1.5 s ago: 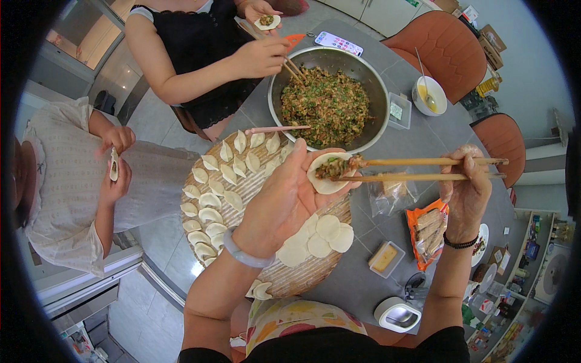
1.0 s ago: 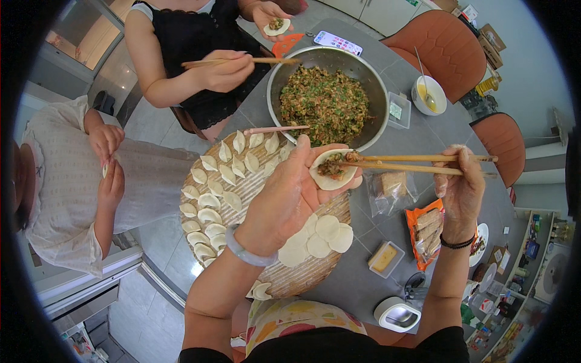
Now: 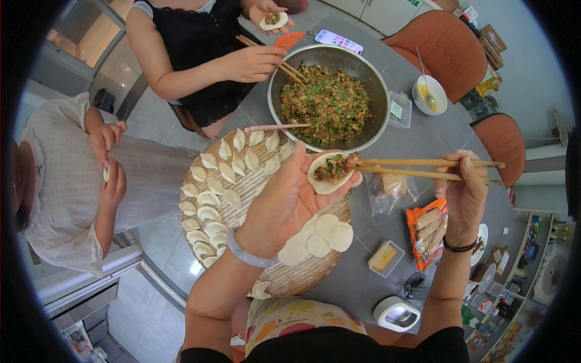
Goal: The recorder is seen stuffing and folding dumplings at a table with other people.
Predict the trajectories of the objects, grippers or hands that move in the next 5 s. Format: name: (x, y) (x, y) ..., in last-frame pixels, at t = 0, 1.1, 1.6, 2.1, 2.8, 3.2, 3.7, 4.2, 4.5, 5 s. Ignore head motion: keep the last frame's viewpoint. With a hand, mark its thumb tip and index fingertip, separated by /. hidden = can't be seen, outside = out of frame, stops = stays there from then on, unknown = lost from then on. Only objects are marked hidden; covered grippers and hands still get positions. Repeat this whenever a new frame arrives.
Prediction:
pair of long wooden chopsticks: (427, 169) (377, 106) (442, 147) (422, 173) (423, 155) (429, 134) (410, 170) (407, 176) (413, 186) (415, 180)
dumpling wrapper folded around filling: (330, 172) (326, 164) (321, 164) (332, 162) (334, 162) (326, 164) (334, 181) (330, 183) stops
left hand: (301, 143)/(339, 150) (299, 137)/(334, 147) (295, 137)/(329, 147) (307, 139)/(337, 142) (305, 137)/(342, 141) (300, 138)/(332, 144) (303, 147)/(342, 160) (298, 153)/(341, 163) stops
right hand: (468, 157)/(448, 156) (377, 124)/(378, 117) (463, 149)/(456, 143) (461, 171)/(450, 166) (477, 158)/(464, 159) (451, 128)/(441, 126) (453, 154)/(440, 155) (459, 161)/(447, 158) (465, 171)/(452, 165) (466, 164)/(453, 161)

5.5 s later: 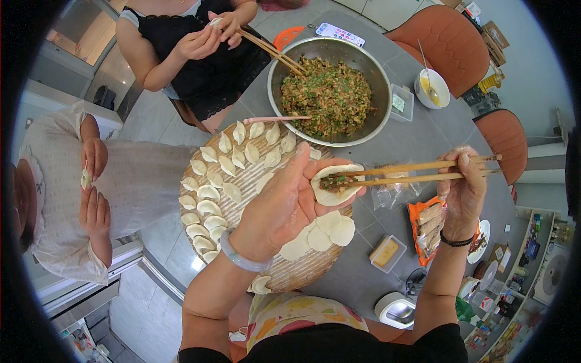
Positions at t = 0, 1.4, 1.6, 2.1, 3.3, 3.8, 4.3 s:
pair of long wooden chopsticks: (416, 173) (402, 126) (398, 125) (391, 131) stops
dumpling wrapper folded around filling: (336, 184) (325, 170) (334, 188) (295, 310) outside outside outside
left hand: (302, 145)/(348, 161) (318, 168)/(329, 153) (342, 213)/(335, 168) (307, 332)/(308, 294) outside outside outside
right hand: (468, 155)/(452, 158) (407, 117)/(401, 120) (386, 131)/(388, 133) (323, 321)/(336, 303) outside outside outside

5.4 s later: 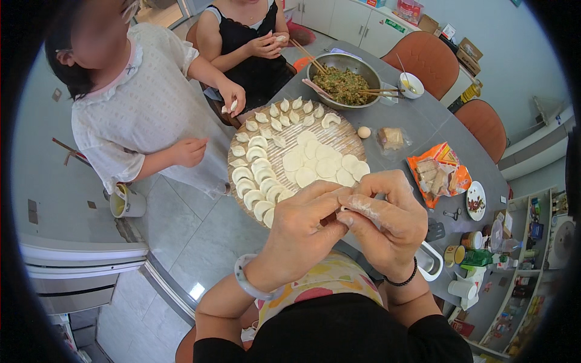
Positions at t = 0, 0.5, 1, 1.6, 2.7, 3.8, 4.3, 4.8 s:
dumpling wrapper folded around filling: (341, 211) (344, 201) (341, 235) (342, 235) (349, 230) (336, 219) (335, 215) (335, 203)
left hand: (347, 220)/(356, 197) (340, 204)/(348, 191) (345, 217)/(355, 222) (344, 218)/(351, 218) (343, 219)/(354, 214) (338, 229)/(346, 207) (343, 230)/(339, 202) (342, 216)/(334, 192)
right hand: (346, 217)/(353, 201) (356, 185)/(365, 160) (366, 201)/(361, 223) (357, 209)/(361, 216) (361, 208)/(361, 217) (356, 210)/(351, 224) (359, 207)/(355, 224) (364, 204)/(358, 217)

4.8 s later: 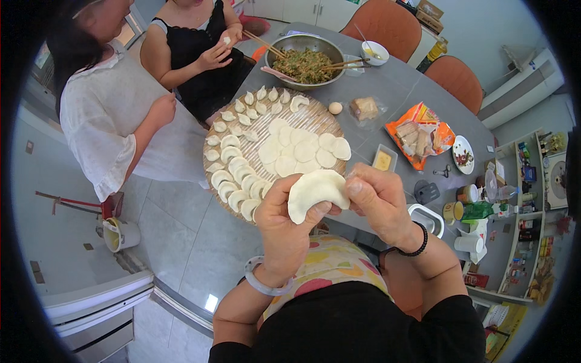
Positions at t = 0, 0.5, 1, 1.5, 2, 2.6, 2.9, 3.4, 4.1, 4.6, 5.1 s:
dumpling wrapper folded around filling: (317, 190) (317, 178) (319, 170) (340, 198) (348, 203) (278, 193) (271, 194) (284, 187) stops
left hand: (328, 201)/(314, 178) (328, 189)/(309, 166) (325, 181)/(307, 158) (330, 203)/(334, 184) (341, 209)/(359, 208) (290, 234)/(299, 230) (278, 234)/(287, 230) (264, 223)/(272, 220) (299, 206)/(295, 207) (296, 204)/(291, 209) (299, 200)/(294, 201)
right hand: (348, 185)/(345, 199) (349, 183)/(343, 198) (344, 196)/(337, 210) (335, 212)/(336, 174) (352, 208)/(352, 193) (289, 195)/(287, 191) (288, 199)/(283, 196) (326, 213)/(325, 207) (311, 222)/(311, 215) (314, 212)/(314, 208) (330, 196)/(330, 191)

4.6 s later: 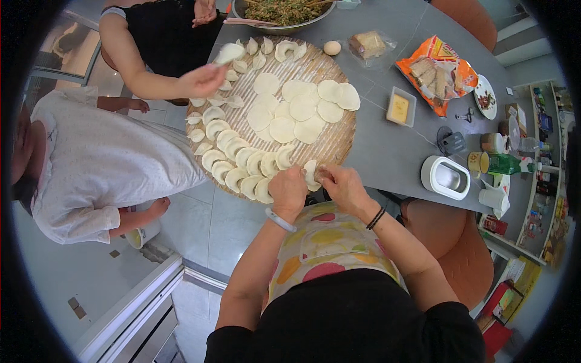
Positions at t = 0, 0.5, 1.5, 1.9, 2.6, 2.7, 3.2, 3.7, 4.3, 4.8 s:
pair of long wooden chopsticks: (329, 2) (329, 2) (329, 2) (329, 2) (329, 2) (329, 2) (329, 2) (329, 2) outside outside
round white dumpling wrapper: (348, 96) (348, 96) (345, 94) (327, 64) (327, 70) stops
round white dumpling wrapper: (260, 117) (260, 117) (260, 117) (260, 117) (261, 125) (261, 123) (311, 94) (311, 86) (312, 80) (306, 77)
left hand: (303, 171)/(298, 177) (305, 166)/(300, 167) (302, 163)/(302, 155) (287, 158)/(287, 151) (255, 123)/(249, 120) (254, 125)/(248, 123) (308, 95)/(301, 86) (304, 84)/(309, 76) (305, 75)/(309, 69) (298, 78)/(309, 71)
right hand: (324, 179)/(323, 173) (341, 157)/(340, 150) (348, 96)/(353, 87) (329, 61)/(324, 53) (354, 90)/(354, 81) (354, 91)/(353, 82) (315, 84)/(313, 87) (312, 68)/(311, 63) outside outside

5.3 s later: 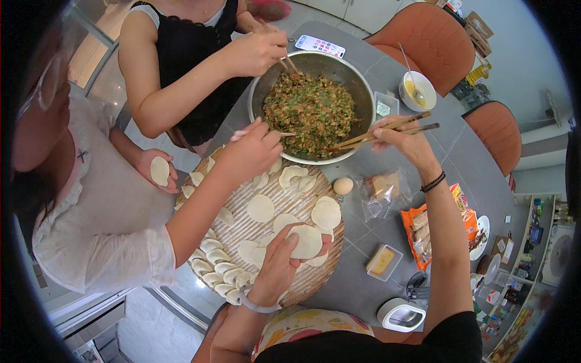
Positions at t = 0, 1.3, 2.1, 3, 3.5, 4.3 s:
pair of long wooden chopsticks: (387, 134) (392, 214) (403, 206) (379, 193) (380, 186) (401, 209)
round white dumpling wrapper: (304, 241) (323, 175) (301, 213) (301, 218) (300, 215) (320, 211)
left hand: (295, 233)/(314, 230) (295, 160)/(324, 154) (276, 198)/(300, 193) (280, 207)/(303, 204) (282, 205)/(302, 202) (298, 198)/(321, 195)
right hand: (378, 130)/(374, 131) (403, 223)/(400, 212) (412, 196)/(405, 193) (373, 185)/(371, 184) (377, 177)/(375, 174) (423, 194)/(416, 192)

